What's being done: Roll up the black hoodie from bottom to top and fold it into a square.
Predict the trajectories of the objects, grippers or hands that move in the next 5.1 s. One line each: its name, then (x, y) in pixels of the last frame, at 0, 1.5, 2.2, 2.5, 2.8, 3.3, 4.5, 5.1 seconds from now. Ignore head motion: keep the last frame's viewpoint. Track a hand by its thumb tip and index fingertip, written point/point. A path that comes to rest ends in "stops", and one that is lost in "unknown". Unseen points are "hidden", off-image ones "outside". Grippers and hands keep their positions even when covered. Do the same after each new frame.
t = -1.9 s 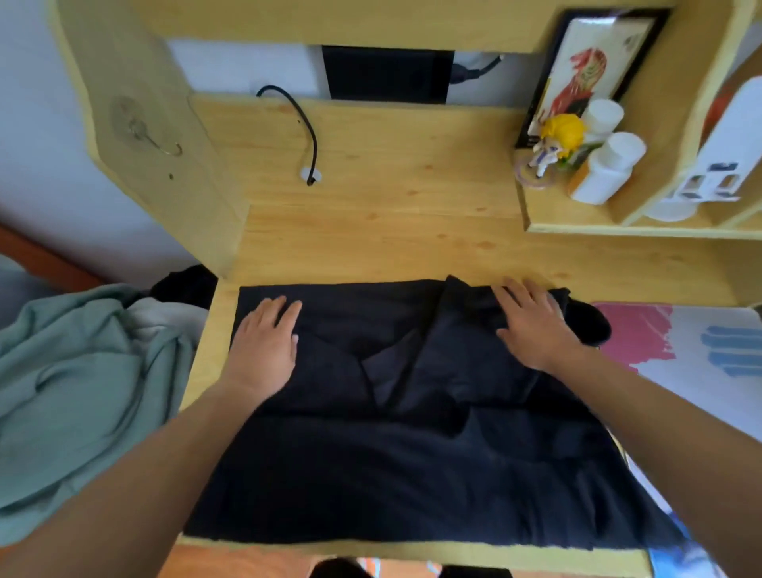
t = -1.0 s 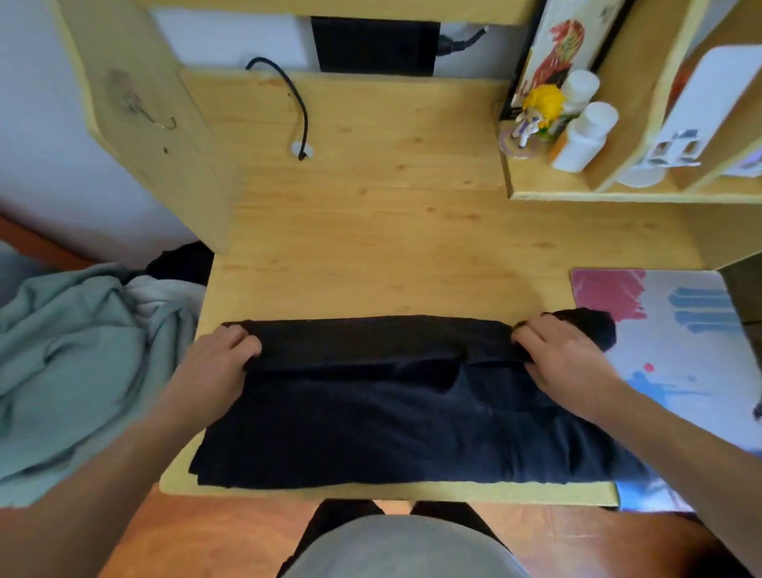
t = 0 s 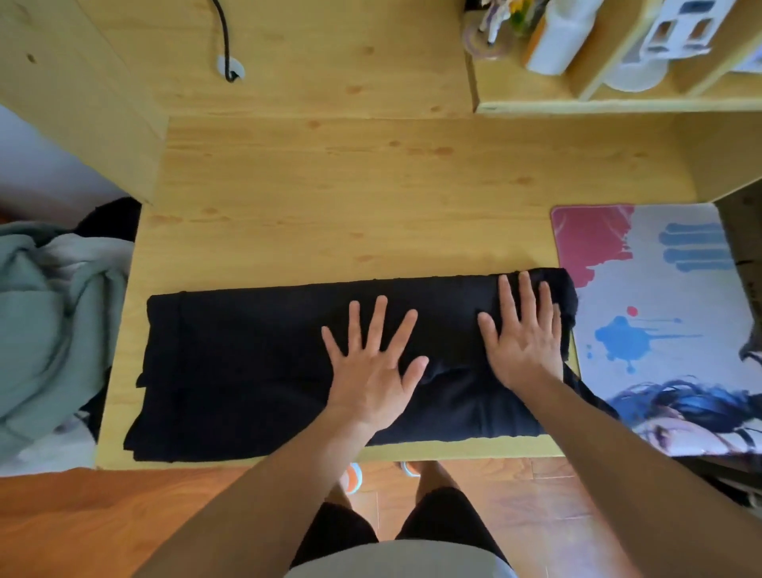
black hoodie: (351, 367) (354, 366) (346, 373) (382, 353) (406, 348) (441, 345) (444, 366) (434, 361)
left hand: (423, 357)/(410, 311) (151, 369)/(162, 369) (303, 333)/(286, 273) (453, 371)/(423, 305) (364, 432)/(328, 372) (333, 413)/(319, 354) (321, 432)/(313, 404) (415, 347)/(411, 304)
right hand: (485, 313)/(507, 280) (290, 410)/(305, 360) (397, 330)/(389, 317) (418, 331)/(420, 313) (463, 314)/(459, 296) (515, 330)/(510, 321) (541, 371)/(534, 369) (453, 332)/(466, 288)

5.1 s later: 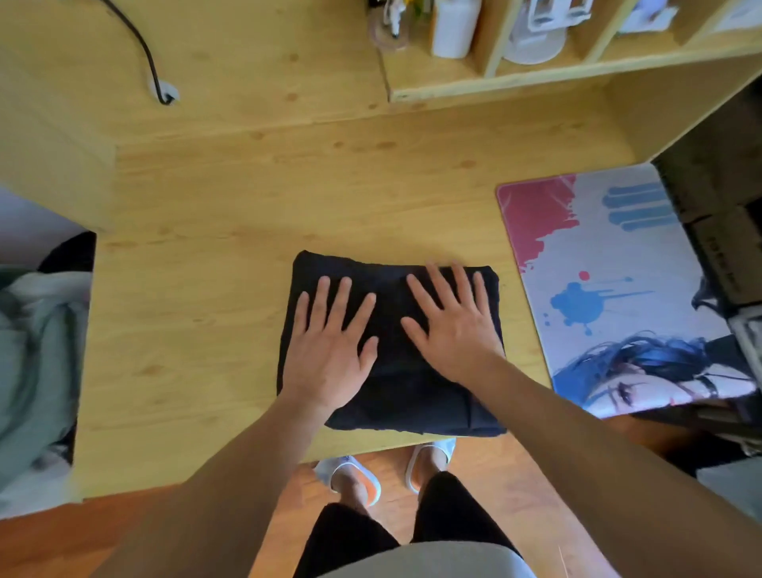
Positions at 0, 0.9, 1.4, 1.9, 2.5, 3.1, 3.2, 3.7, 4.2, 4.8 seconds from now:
black hoodie: (391, 346) (362, 335) (364, 327) (380, 404) (678, 308) (634, 284) (635, 285) (624, 282) stops
left hand: (373, 335)/(366, 294) (355, 333)/(335, 294) (338, 381)/(290, 377) (335, 467)/(342, 462) (646, 350)/(640, 331) (606, 353)/(588, 374) (605, 379)/(577, 396) (515, 443)/(498, 442) outside outside
right hand: (406, 315)/(415, 271) (351, 281)/(353, 238) (421, 325)/(447, 279) (439, 437)/(436, 428) outside (729, 339)/(729, 328) (733, 352)/(754, 324) (650, 421)/(650, 358) (107, 556)/(117, 507) outside

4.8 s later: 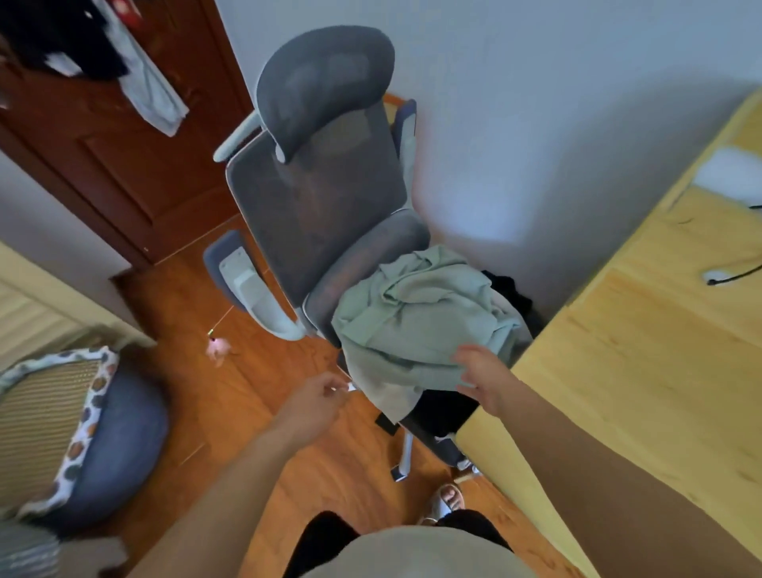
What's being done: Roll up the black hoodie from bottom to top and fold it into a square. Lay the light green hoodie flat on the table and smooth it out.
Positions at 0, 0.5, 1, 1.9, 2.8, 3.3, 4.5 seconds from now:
light green hoodie with logo: (419, 319) (423, 323) (443, 314) outside outside (646, 472) (635, 478)
left hand: (348, 385)/(352, 389) (350, 350)/(353, 334) (386, 187)/(397, 193) unknown
right hand: (452, 353)/(456, 346) (458, 309)/(445, 299) (512, 249)/(524, 219) unknown

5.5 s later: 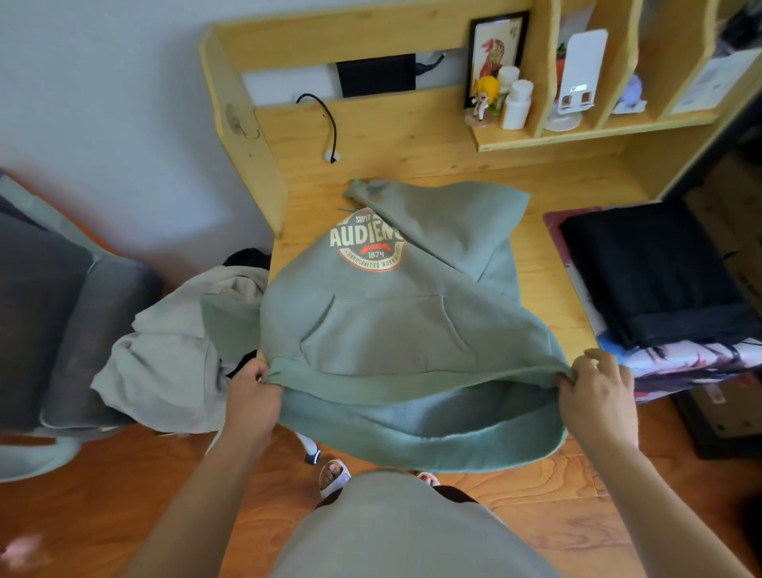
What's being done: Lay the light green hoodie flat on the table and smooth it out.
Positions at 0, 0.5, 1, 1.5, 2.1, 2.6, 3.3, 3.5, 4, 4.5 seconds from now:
light green hoodie with logo: (405, 310) (412, 296) (410, 298) (406, 312) (364, 88) outside (405, 171) (395, 271) (402, 283) (402, 281)
left hand: (277, 377)/(272, 386) (368, 386)/(386, 365) (362, 400)/(392, 360) (215, 413)/(222, 394) outside outside (199, 220)/(195, 198) (277, 376)/(282, 367) (274, 403)/(274, 389) (287, 400)/(276, 392)
right hand: (570, 379)/(577, 380) (485, 358)/(464, 340) (468, 367)/(431, 331) (624, 373)/(623, 369) outside unknown

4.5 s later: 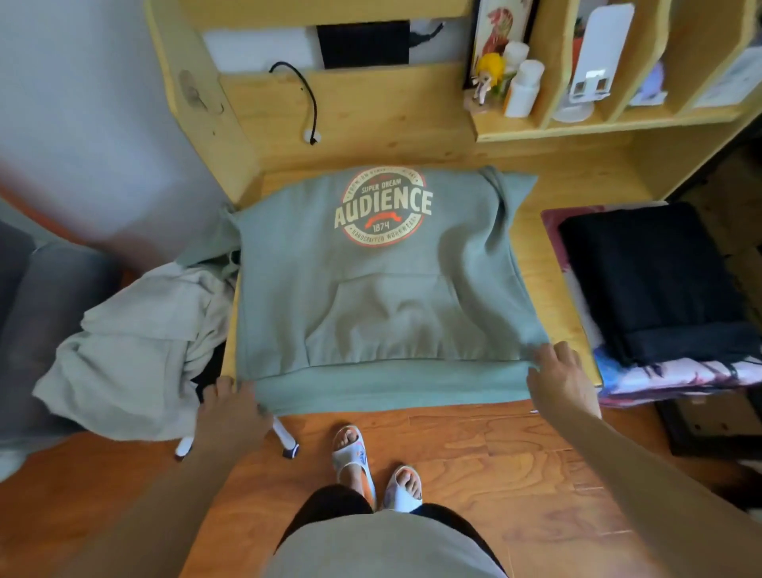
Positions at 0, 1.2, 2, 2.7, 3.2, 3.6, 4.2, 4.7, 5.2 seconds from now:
light green hoodie with logo: (387, 286) (381, 288) (382, 271) (416, 266) (425, 256) (409, 287) (464, 242) (431, 248) (398, 270)
left hand: (256, 417)/(244, 407) (311, 398)/(315, 401) (368, 321)/(377, 283) (391, 307)/(385, 282) (401, 319)/(391, 296) (480, 227)/(477, 236) (504, 166)/(494, 164) (378, 239)/(358, 226) (332, 188)/(333, 180)
right hand: (541, 377)/(542, 363) (484, 381)/(487, 384) (498, 197)/(523, 183) (530, 243)/(554, 223) (677, 197)/(671, 190) (694, 257)/(694, 270) outside (505, 234)/(506, 211) (440, 186)/(431, 175)

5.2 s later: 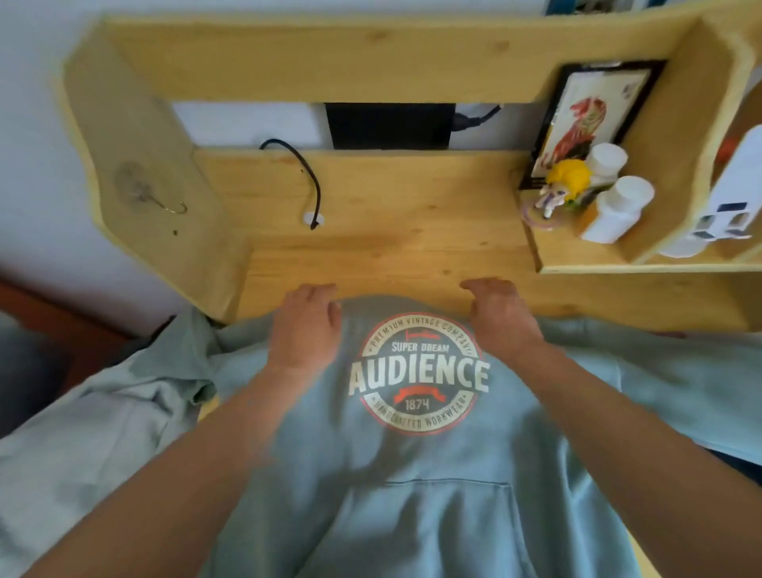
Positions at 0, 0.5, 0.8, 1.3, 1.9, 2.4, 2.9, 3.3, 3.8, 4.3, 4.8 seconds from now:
light green hoodie with logo: (417, 453) (412, 426) (404, 423) (438, 449) (423, 463) (370, 459) (410, 468) (411, 466) (383, 488) (419, 467) (419, 467)
left hand: (333, 305)/(335, 289) (301, 314)/(296, 275) (317, 414)/(309, 377) (305, 503)/(277, 459) (227, 484)/(233, 499) (27, 464)/(50, 440) (161, 487)/(132, 472) (92, 555)/(85, 552) outside (35, 492)/(48, 477) outside/(256, 566)
right hand: (477, 309)/(465, 287) (492, 293)/(508, 278) (423, 390)/(429, 343) (485, 399)/(495, 363) (343, 425)/(352, 403) (230, 480)/(210, 484) (277, 525)/(259, 478) (275, 524)/(263, 489) (258, 521)/(253, 459) (300, 528)/(305, 468) outside/(435, 558)

